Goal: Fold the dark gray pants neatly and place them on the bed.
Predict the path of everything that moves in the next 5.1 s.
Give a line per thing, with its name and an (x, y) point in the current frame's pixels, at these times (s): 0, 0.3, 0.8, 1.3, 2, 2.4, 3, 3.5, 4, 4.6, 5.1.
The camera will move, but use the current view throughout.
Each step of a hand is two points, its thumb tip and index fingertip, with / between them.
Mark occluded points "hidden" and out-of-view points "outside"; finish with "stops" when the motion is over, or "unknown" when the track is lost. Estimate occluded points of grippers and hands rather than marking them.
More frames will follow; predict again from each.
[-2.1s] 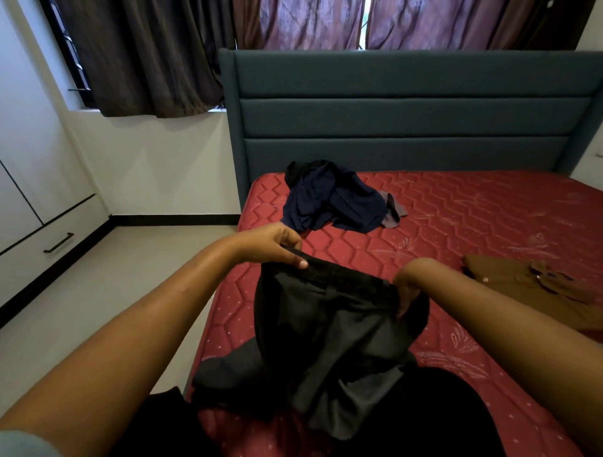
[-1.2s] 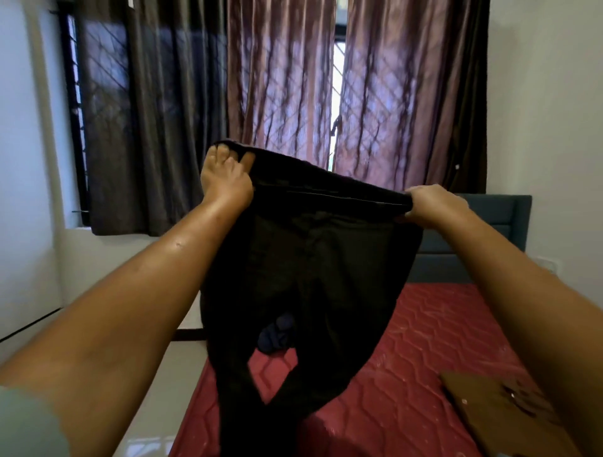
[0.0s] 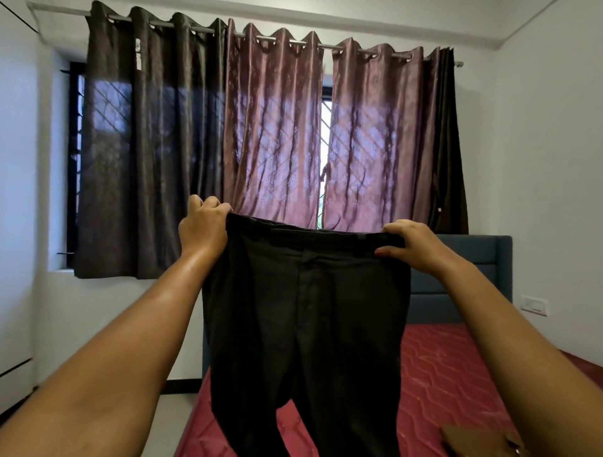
dark gray pants: (309, 344) (315, 351) (329, 362) (344, 378) (306, 370) (331, 381) (316, 369) (342, 327) (332, 364) outside outside
left hand: (216, 216)/(224, 209) (251, 211)/(254, 206) (321, 242)/(322, 240) (284, 288)/(310, 276) (282, 255)/(294, 223) (329, 261)/(333, 240) (332, 218)/(328, 197) (268, 205)/(262, 196) (178, 376)/(187, 365) outside outside
right hand: (377, 251)/(384, 244) (342, 225)/(337, 214) (327, 241)/(320, 202) (341, 257)/(345, 242) (332, 243)/(334, 237) (326, 249)/(345, 239) (325, 370)/(320, 356) (409, 348)/(411, 341) (411, 404)/(411, 411) outside outside

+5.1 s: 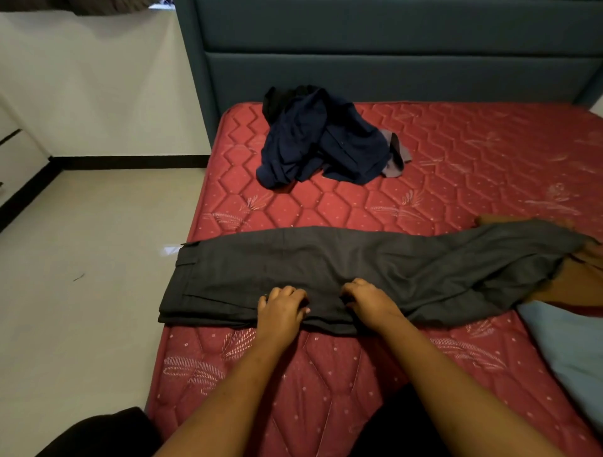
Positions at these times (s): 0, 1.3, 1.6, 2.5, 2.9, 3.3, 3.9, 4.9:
dark gray pants: (349, 270) (353, 283) (353, 279) (350, 272) (341, 276) (331, 278) (299, 285) (330, 281)
left hand: (308, 306)/(305, 295) (307, 317)/(305, 309) (386, 327)/(392, 302) (368, 248)/(381, 252) (241, 262)/(244, 259) (239, 262)/(246, 246) (237, 247)/(227, 217) (317, 299)/(313, 271)
right hand: (345, 303)/(340, 294) (413, 323)/(407, 309) (476, 308)/(470, 291) (457, 220)/(495, 161) (310, 308)/(285, 276) (282, 294)/(278, 268) (261, 253)/(263, 218) (405, 284)/(418, 267)

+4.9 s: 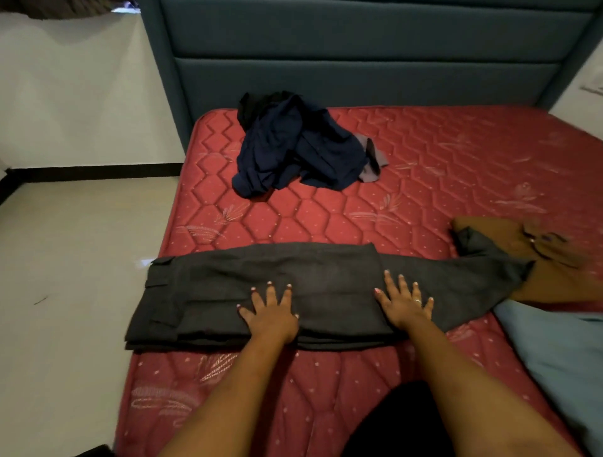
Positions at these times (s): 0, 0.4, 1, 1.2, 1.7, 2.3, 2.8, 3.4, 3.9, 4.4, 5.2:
dark gray pants: (311, 292) (304, 294) (281, 296) (277, 296) stops
left hand: (299, 311)/(293, 282) (383, 315)/(376, 282) (241, 263)/(268, 265) (255, 269)/(258, 266) (244, 259)/(237, 246) (234, 303)/(236, 304) (256, 290)/(275, 281) (216, 271)/(215, 288) (204, 283)/(219, 260) (214, 292)/(208, 258) (286, 300)/(281, 274)
right hand: (386, 291)/(398, 273) (466, 288)/(471, 291) (333, 315)/(304, 286) (346, 320)/(332, 279) (407, 299)/(401, 287) (403, 298)/(396, 287) (403, 297)/(397, 284) (389, 319)/(371, 282) (307, 292)/(312, 269) (331, 265)/(332, 249) (306, 284)/(308, 261)

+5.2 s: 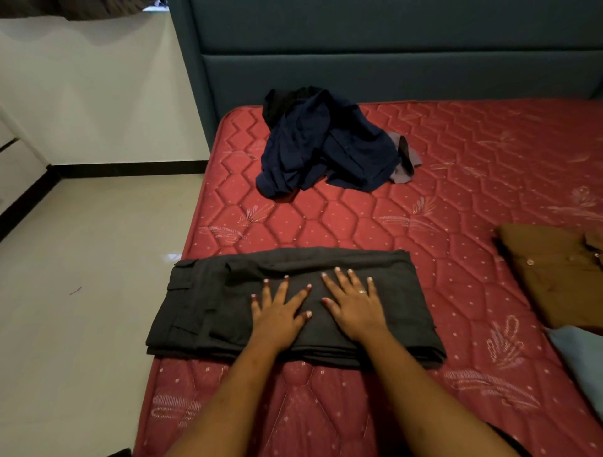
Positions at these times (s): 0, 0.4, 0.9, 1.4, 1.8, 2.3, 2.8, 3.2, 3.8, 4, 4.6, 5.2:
dark gray pants: (297, 306) (288, 305) (283, 300) (253, 291) (236, 292) (243, 301) (239, 297) (263, 236) (307, 312) (300, 320) (302, 325) (374, 288)
left hand: (310, 311)/(304, 282) (326, 306)/(313, 272) (324, 288)/(309, 266) (202, 274)/(206, 265) (166, 286)/(174, 253) (243, 311)/(231, 275) (249, 292)/(221, 274) (175, 242)/(231, 225) (249, 313)/(245, 312) (230, 320)/(226, 327) (276, 302)/(255, 298) (356, 274)/(350, 265)
right hand: (332, 294)/(333, 269) (405, 276)/(427, 264) (386, 266)/(391, 251) (197, 315)/(190, 297) (210, 333)/(219, 287) (260, 283)/(270, 257) (264, 289)/(273, 269) (240, 264)/(198, 226) (259, 334)/(256, 302) (262, 355)/(268, 309) (321, 314)/(336, 311) (430, 301)/(439, 266)

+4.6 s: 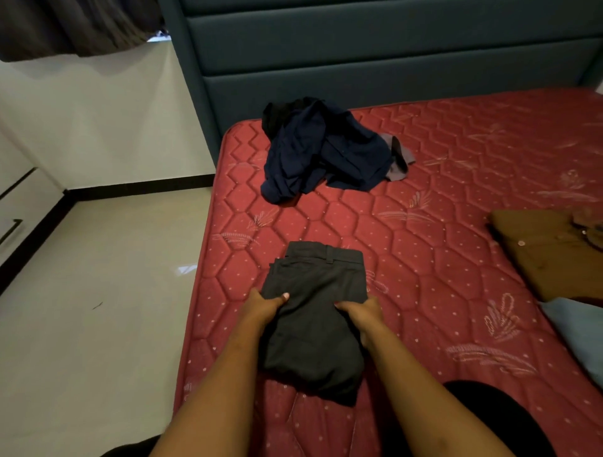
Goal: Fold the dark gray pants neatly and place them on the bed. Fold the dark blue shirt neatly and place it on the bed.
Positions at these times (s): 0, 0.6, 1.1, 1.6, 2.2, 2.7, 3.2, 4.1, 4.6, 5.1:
dark gray pants: (314, 318) (377, 277) (569, 317) outside outside outside outside hidden hidden hidden
dark blue shirt: (322, 151) (322, 151) (322, 151) (322, 151) (322, 151) (322, 151) (322, 151) (322, 151) (312, 159) (302, 263)
left hand: (287, 296)/(268, 295) (358, 264)/(353, 256) (563, 290)/(550, 277) outside unknown
right hand: (329, 303)/(343, 301) (425, 281)/(431, 250) outside unknown

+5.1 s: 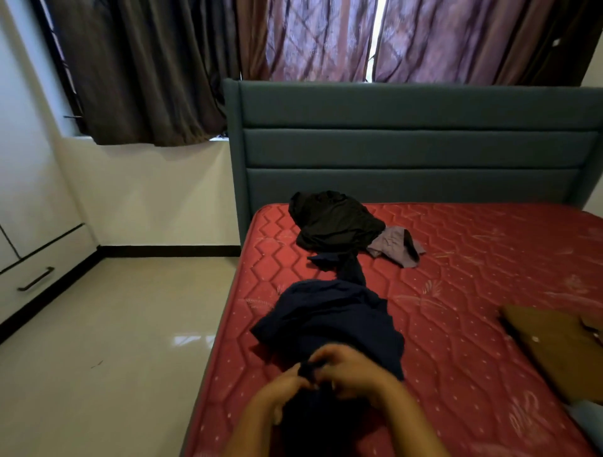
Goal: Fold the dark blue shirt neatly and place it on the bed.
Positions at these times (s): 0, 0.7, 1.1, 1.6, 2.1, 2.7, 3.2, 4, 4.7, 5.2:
dark blue shirt: (330, 330) (340, 383) (353, 340) (388, 134) (385, 351) (382, 344) (368, 339) (374, 350) (365, 347) (369, 339)
left hand: (310, 390)/(316, 368) (295, 402)/(286, 357) (301, 253)/(304, 234) (301, 128)/(298, 91) (302, 410)/(282, 386) (315, 356)/(297, 337) (288, 398)/(298, 398) (312, 390)/(301, 390) (391, 316)/(382, 298) (400, 300)/(392, 283)
right hand: (317, 374)/(311, 365) (322, 430)/(324, 419) (376, 304)/(374, 280) (495, 114)/(491, 82) (443, 420)/(436, 408) (327, 356)/(334, 324) (311, 327)/(318, 309) (372, 376)/(373, 375) (467, 310)/(474, 317) (452, 291)/(464, 300)

